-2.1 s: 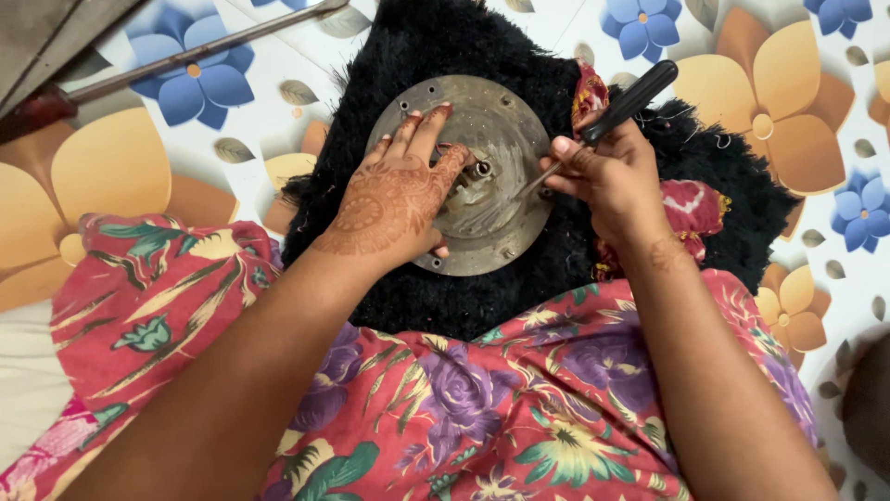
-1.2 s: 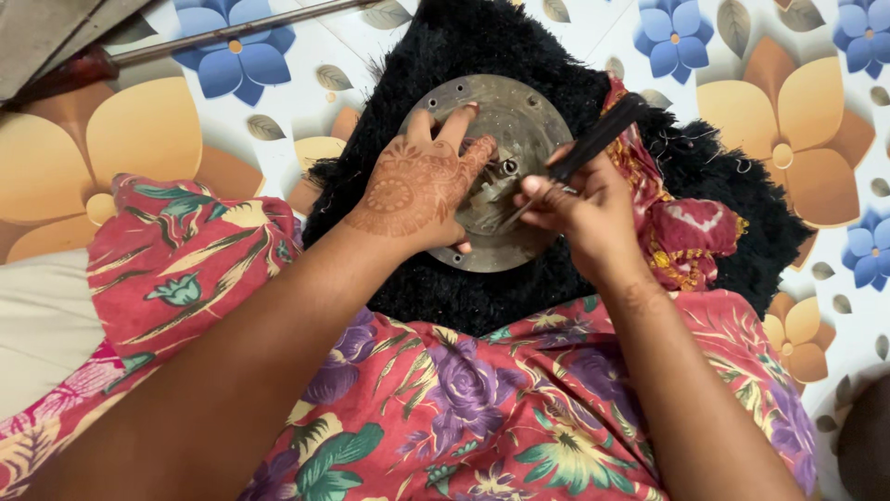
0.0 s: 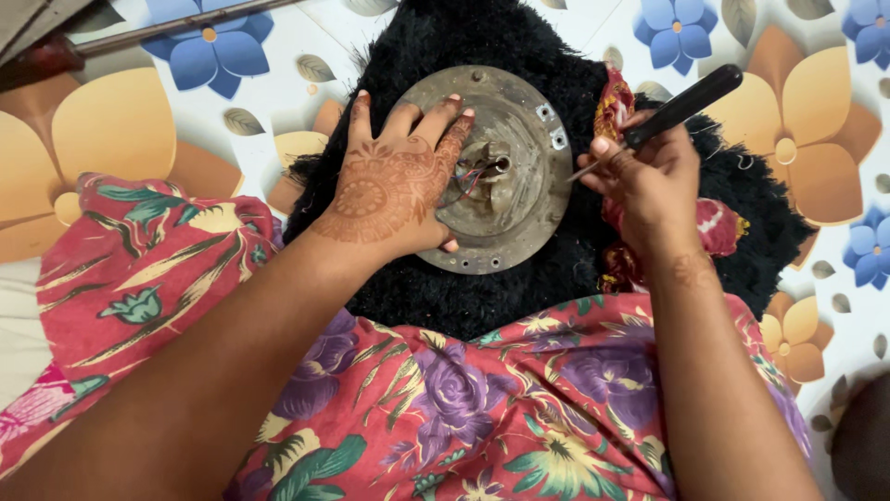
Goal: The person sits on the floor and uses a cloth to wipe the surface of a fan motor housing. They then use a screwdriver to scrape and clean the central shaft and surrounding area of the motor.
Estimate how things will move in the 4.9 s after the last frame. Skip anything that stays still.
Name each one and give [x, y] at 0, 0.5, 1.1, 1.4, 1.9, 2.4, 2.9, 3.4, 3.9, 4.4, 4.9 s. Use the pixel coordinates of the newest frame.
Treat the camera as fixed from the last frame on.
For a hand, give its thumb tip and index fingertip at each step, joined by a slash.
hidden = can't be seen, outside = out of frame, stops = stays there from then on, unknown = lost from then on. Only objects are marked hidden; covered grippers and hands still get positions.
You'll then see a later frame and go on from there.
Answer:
black-handled screwdriver: [649, 127] [601, 137] [589, 142] [590, 147] [604, 140] [597, 152] [632, 127] [585, 150] [619, 125] [568, 159] [585, 133]
left hand: [449, 250]/[467, 109] [448, 251]/[465, 112] [448, 253]/[468, 113] [452, 254]/[469, 113] [479, 253]/[452, 116] [484, 252]/[447, 118] stops
right hand: [597, 145]/[623, 127] [571, 148]/[593, 128] [572, 146]/[592, 130] [561, 151]/[583, 134] [568, 155]/[589, 137] [568, 147]/[590, 131] [576, 147]/[602, 134] [559, 152]/[590, 130] [578, 150]/[654, 89] [552, 167]/[582, 135] [547, 160]/[579, 134]

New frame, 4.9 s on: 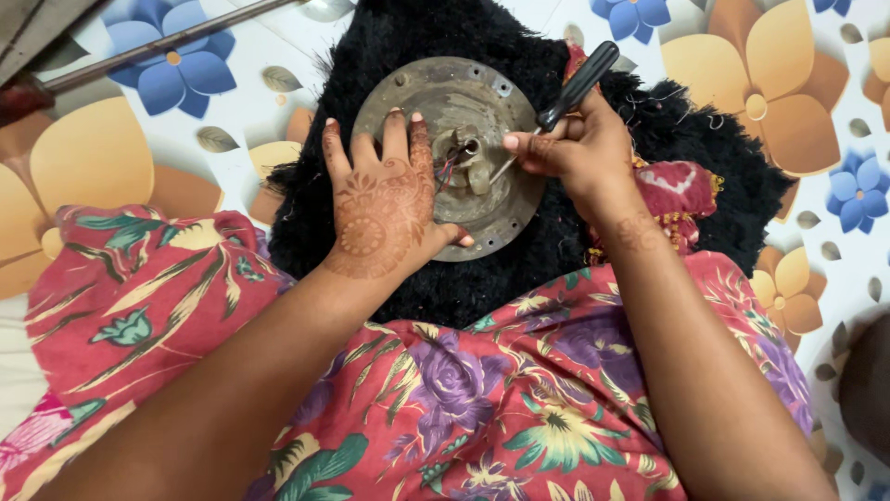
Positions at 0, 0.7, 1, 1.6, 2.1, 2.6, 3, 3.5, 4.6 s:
black-handled screwdriver: [552, 114] [631, 74] [634, 102] [609, 119] [587, 128] [560, 145] [590, 127] [559, 141] [600, 120]
right hand: [517, 144]/[546, 115] [585, 105]/[616, 23] [689, 44]/[655, 79] [635, 76]/[625, 75] [621, 82]/[631, 78] [609, 92]/[617, 84] [615, 82]/[626, 76] [607, 90]/[617, 82] [618, 83]/[631, 75]

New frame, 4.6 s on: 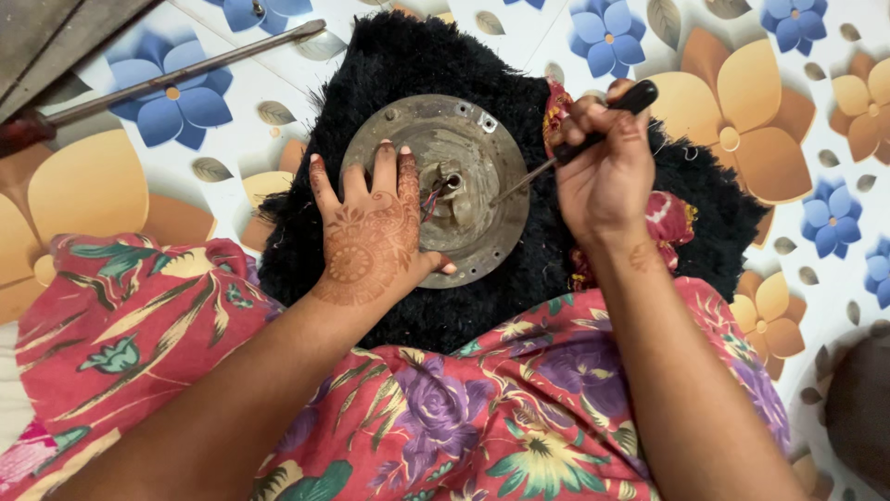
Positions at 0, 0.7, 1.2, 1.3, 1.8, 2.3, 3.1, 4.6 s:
black-handled screwdriver: [572, 149] [539, 163] [553, 161] [535, 170] [560, 160] [557, 165] [538, 176] [550, 183]
right hand: [587, 115]/[599, 107] [574, 124]/[588, 115] [580, 118]/[591, 109] [579, 120]/[585, 114] [589, 124]/[596, 118] [577, 135]/[592, 125] [611, 117]/[598, 118] [603, 127]/[611, 126]

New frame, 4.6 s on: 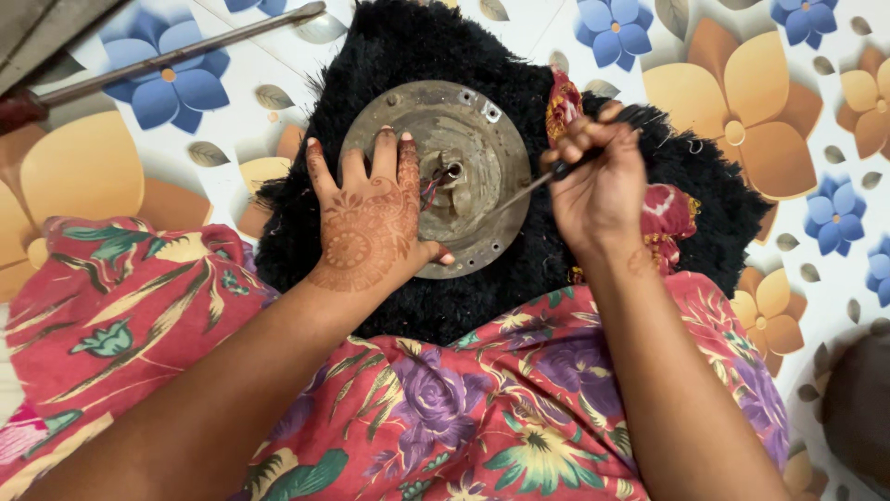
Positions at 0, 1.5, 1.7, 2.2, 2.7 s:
black-handled screwdriver: [553, 173] [620, 142] [630, 137] [634, 158] [626, 148]
left hand: [450, 260]/[404, 132] [436, 259]/[418, 131] [417, 253]/[425, 135] [470, 226]/[450, 139] [468, 234]/[453, 152]
right hand: [610, 115]/[618, 114] [719, 79]/[673, 107] [732, 71]/[686, 84] [686, 80]/[664, 98] [611, 148]/[616, 146]

